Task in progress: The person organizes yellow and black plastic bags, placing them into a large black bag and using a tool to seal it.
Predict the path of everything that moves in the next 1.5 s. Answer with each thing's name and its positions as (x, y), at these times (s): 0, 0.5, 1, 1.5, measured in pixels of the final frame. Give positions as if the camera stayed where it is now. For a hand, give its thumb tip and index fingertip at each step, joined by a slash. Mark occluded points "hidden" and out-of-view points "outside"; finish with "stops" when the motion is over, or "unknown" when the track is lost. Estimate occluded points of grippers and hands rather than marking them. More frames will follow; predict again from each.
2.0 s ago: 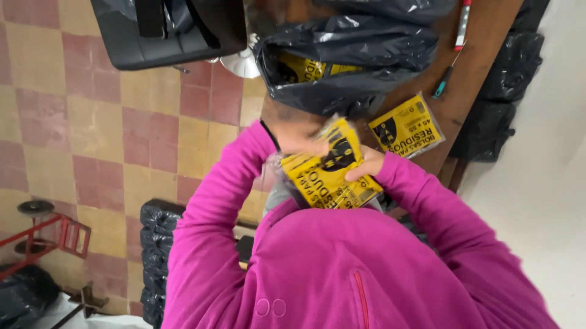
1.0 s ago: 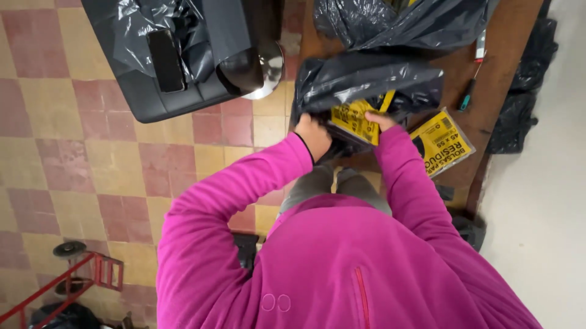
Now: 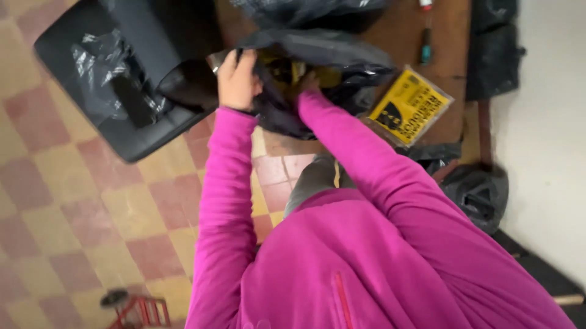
stack of yellow bag packets: (291, 78) (302, 96) stops
black plastic bag: (313, 82) (290, 94) stops
large black plastic bag of packets: (311, 11) (311, 11) outside outside
left hand: (250, 53)/(252, 61) (288, 83)/(285, 95) (328, 33)/(329, 30) outside
right hand: (288, 86)/(317, 66) (365, 97)/(362, 96) outside/(374, 3) outside

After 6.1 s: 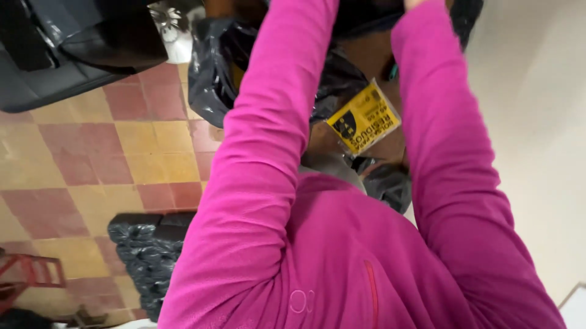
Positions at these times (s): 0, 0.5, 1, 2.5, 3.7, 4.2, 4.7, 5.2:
thick stack of yellow bag packets: hidden (300, 60) (376, 126) (414, 134) (395, 101) (389, 77) (405, 95) (408, 80)

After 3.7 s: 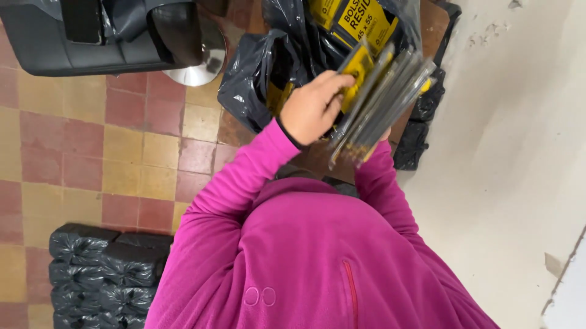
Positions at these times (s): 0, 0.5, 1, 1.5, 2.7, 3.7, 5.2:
thick stack of yellow bag packets: (380, 102) (377, 86) (388, 97) (391, 83) (380, 88) (385, 89) (376, 92)
left hand: (336, 101)/(351, 80) (325, 106)/(338, 78) (330, 101)/(348, 85) (327, 116)/(330, 68) (336, 89)/(350, 72) (358, 79)/(356, 65) (347, 97)/(366, 82)
right hand: (381, 110)/(363, 96) (390, 105)/(370, 87) (358, 102)/(370, 85) (362, 97)/(377, 79) (385, 93)/(369, 71) (387, 103)/(371, 88) (381, 112)/(365, 85)

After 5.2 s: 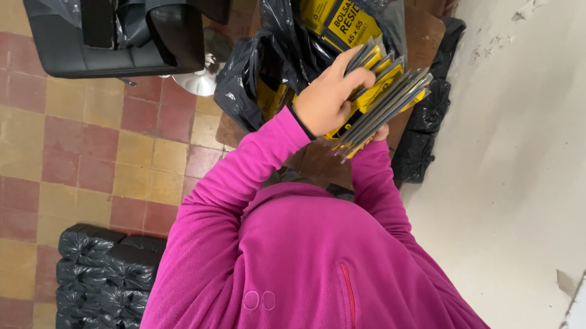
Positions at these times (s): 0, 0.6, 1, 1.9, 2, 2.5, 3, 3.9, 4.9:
thick stack of yellow bag packets: (377, 99) (382, 103) (383, 103) (383, 104) (384, 104) (379, 102) (383, 94) (386, 65) (323, 159)
left hand: (348, 102)/(367, 88) (357, 114)/(374, 95) (365, 129)/(373, 96) (366, 118)/(376, 107) (368, 121)/(373, 109) (364, 121)/(368, 103) (361, 114)/(378, 77) (342, 102)/(335, 98) (323, 137)/(323, 126)
right hand: (382, 120)/(367, 92) (382, 120)/(366, 87) (379, 114)/(365, 83) (380, 123)/(363, 91) (381, 122)/(363, 91) (380, 123)/(367, 85) (386, 117)/(373, 79) (396, 101)/(381, 71) (350, 158)/(332, 146)

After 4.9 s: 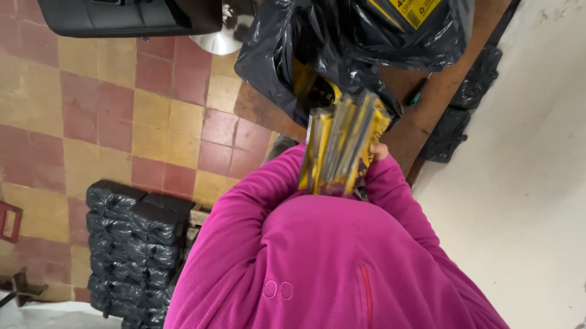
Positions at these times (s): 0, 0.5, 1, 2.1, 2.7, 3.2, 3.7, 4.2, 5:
thick stack of yellow bag packets: (341, 144) (344, 134) (336, 110) (322, 138) (343, 156) (352, 166) (346, 168) (345, 166) (331, 131)
left hand: (343, 120)/(344, 107) (305, 123)/(315, 117) (324, 99)/(316, 86) (292, 119)/(310, 114) (328, 137)/(337, 119) (341, 160)/(348, 139) (333, 146)/(324, 144) (317, 145)/(313, 146) (314, 112)/(304, 100)
right hand: (371, 146)/(352, 131) (361, 145)/(351, 126) (345, 124)/(333, 113) (390, 165)/(378, 118) (358, 169)/(342, 143) (358, 183)/(342, 150) (351, 185)/(339, 159) (360, 183)/(344, 154) (339, 142)/(330, 126)

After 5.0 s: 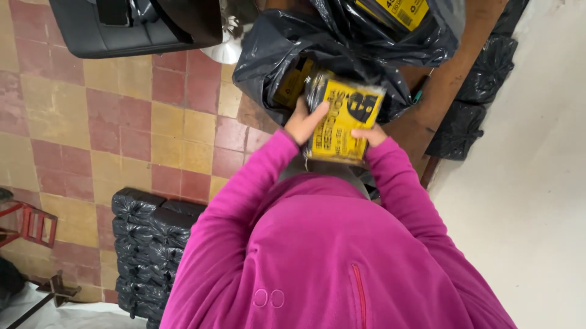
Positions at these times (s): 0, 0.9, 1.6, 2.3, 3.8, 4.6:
black plastic bag: (307, 64) (316, 77) (353, 64) (361, 76) (310, 67) (310, 67)
thick stack of yellow bag packets: (343, 121) (331, 83) (345, 66) hidden hidden hidden
thin stack of yellow bag packets: hidden hidden hidden hidden outside (356, 24)
left hand: (324, 103)/(314, 92) (334, 144)/(340, 138) (329, 100)/(334, 82) (248, 45)/(248, 41) outside (338, 80)/(327, 18)
right hand: (352, 132)/(342, 116) (356, 93)/(376, 77) (431, 55)/(424, 50) (459, 105)/(463, 98) outside (375, 33)/(359, 21)

